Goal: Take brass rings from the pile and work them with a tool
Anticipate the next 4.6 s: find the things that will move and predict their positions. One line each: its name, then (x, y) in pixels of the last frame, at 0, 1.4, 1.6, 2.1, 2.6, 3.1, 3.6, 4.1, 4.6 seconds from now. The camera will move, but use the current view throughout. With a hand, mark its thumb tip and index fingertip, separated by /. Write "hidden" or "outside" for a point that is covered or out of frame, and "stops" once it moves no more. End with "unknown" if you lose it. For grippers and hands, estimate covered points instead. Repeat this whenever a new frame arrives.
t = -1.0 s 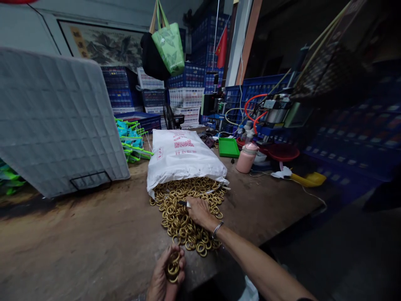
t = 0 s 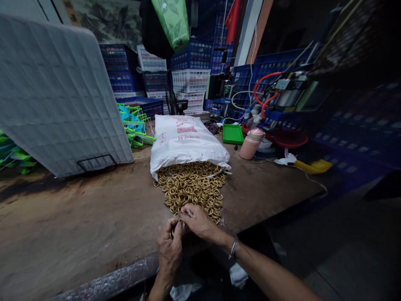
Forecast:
small knife with dark blade and white-wrapped handle: (189, 213) (193, 205) (191, 193) (187, 193) (196, 201) (186, 215) (187, 213) (187, 216) (184, 224)
small bunch of brass rings: (173, 231) (179, 241) (175, 241) (172, 240) (181, 228) (173, 232) (176, 232) (170, 233) (172, 233)
left hand: (182, 223)/(181, 221) (179, 227)/(180, 234) (174, 223)/(180, 230) (172, 223)/(175, 226) (180, 216)/(181, 214) (181, 224)/(184, 225) (177, 224)/(180, 225) (179, 223)/(180, 231) (180, 223)/(179, 230)
right hand: (180, 213)/(186, 221) (198, 208)/(193, 205) (196, 197)/(193, 194) (192, 195)/(190, 194) (185, 204)/(187, 209) (181, 216)/(182, 217) (179, 212)/(183, 222) (179, 215)/(182, 224) (191, 226)/(184, 225)

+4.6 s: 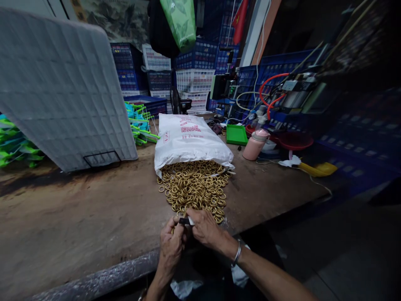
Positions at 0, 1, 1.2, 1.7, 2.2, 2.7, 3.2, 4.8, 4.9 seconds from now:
small knife with dark blade and white-wrapped handle: (187, 221) (186, 188) (194, 188) (204, 203) (199, 212) (194, 210) (189, 220) (214, 191) (217, 199)
small bunch of brass rings: (177, 228) (177, 236) (178, 234) (180, 223) (177, 224) (184, 223) (181, 225) hidden hidden
left hand: (185, 219)/(184, 227) (178, 221)/(182, 222) (180, 220)/(181, 222) (187, 217)/(186, 210) (186, 217)/(187, 222) stops
right hand: (195, 224)/(188, 222) (191, 191)/(190, 190) (198, 191)/(196, 193) (198, 211)/(203, 214) (190, 212)/(198, 220) (186, 208)/(192, 217) (197, 223)/(190, 221) (212, 192)/(210, 193) (211, 198)/(210, 202)

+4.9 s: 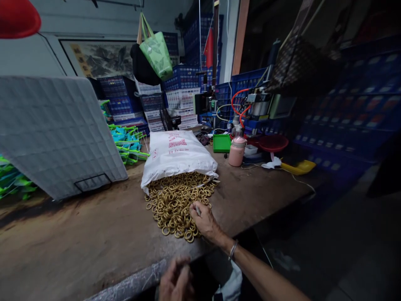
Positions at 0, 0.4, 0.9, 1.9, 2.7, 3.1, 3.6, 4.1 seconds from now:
small knife with dark blade and white-wrapped handle: (197, 210) (191, 236) (189, 239) (181, 255) (162, 238) (165, 235) (177, 230) (183, 231)
left hand: (188, 262)/(188, 260) (178, 239)/(179, 243) (183, 248)/(184, 254) (176, 254)/(178, 262) unknown
right hand: (191, 209)/(191, 213) (182, 234)/(183, 240) (179, 239)/(184, 249) (187, 259)/(182, 252) (172, 236)/(168, 232) (175, 242)/(167, 232) (169, 234)/(171, 239) (174, 232)/(177, 240)

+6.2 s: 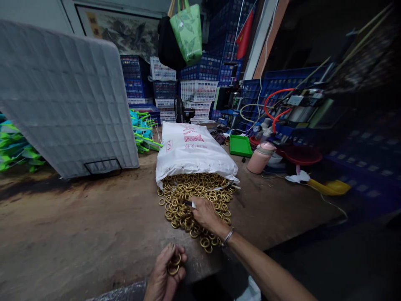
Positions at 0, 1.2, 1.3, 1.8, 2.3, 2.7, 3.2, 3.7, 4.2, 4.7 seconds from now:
small knife with dark blade and white-wrapped handle: (190, 203) (202, 229) (201, 229) (192, 239) (185, 236) (190, 194) (193, 191) (202, 224) (203, 234) (201, 230)
small bunch of brass rings: (174, 264) (190, 241) (191, 243) (186, 245) (178, 244) (175, 270) (176, 263) (184, 242) (185, 245) (188, 243)
left hand: (175, 244)/(177, 250) (194, 238)/(193, 249) (192, 239)/(192, 250) (189, 238)/(187, 244) (181, 243)/(183, 253) (178, 245)/(185, 256) (179, 240)/(182, 250) (192, 237)/(194, 231) (194, 241)/(195, 241) (188, 239)/(189, 251)
right hand: (194, 207)/(192, 208) (194, 229)/(197, 237) (195, 229)/(197, 238) (201, 246)/(192, 240) (196, 232)/(190, 227) (194, 197)/(193, 195) (197, 195)/(193, 194) (196, 236)/(195, 237) (194, 233)/(197, 243) (192, 230)/(191, 239)

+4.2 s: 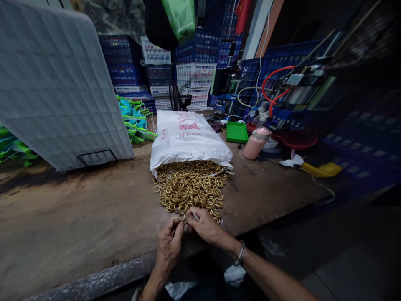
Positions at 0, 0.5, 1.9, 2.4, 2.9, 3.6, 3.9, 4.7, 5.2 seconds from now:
small knife with dark blade and white-wrapped handle: (195, 217) (193, 213) (149, 193) (150, 192) (151, 193) (193, 221) (204, 226) (204, 233) (196, 238)
small bunch of brass rings: (177, 227) (181, 226) (158, 248) (158, 248) (158, 247) (177, 234) (192, 240) (195, 243) (193, 249)
left hand: (185, 224)/(186, 224) (180, 222)/(182, 232) (160, 230)/(165, 227) unknown
right hand: (185, 216)/(189, 225) (184, 213)/(183, 221) (156, 191)/(155, 191) (157, 191)/(157, 191) (159, 196)/(156, 192) (184, 221)/(186, 227) (195, 226)/(198, 235) (203, 236)/(198, 238) (206, 243)/(198, 237)

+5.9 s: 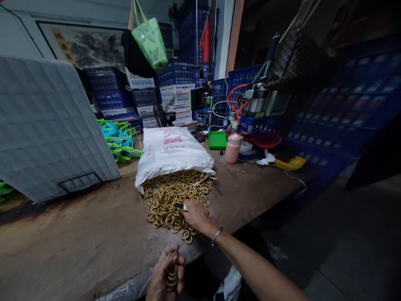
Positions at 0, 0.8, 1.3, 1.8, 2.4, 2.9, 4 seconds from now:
small knife with dark blade and white-wrapped handle: (182, 207) (194, 217) (191, 226) (190, 228) (188, 233) (188, 233) (176, 215)
small bunch of brass rings: (172, 274) (175, 248) (169, 246) (171, 247) (176, 252) (175, 250) (164, 271)
left hand: (174, 253)/(177, 250) (173, 232)/(176, 235) (178, 237)/(177, 232) (177, 243)/(180, 239) (177, 243)/(178, 250) (176, 243)/(177, 252) (165, 249)/(170, 251)
right hand: (184, 209)/(186, 209) (187, 216)/(188, 221) (184, 232)/(187, 240) (183, 233)/(183, 240) (179, 231)/(181, 241) (180, 233)/(181, 242) (182, 218)/(179, 216)

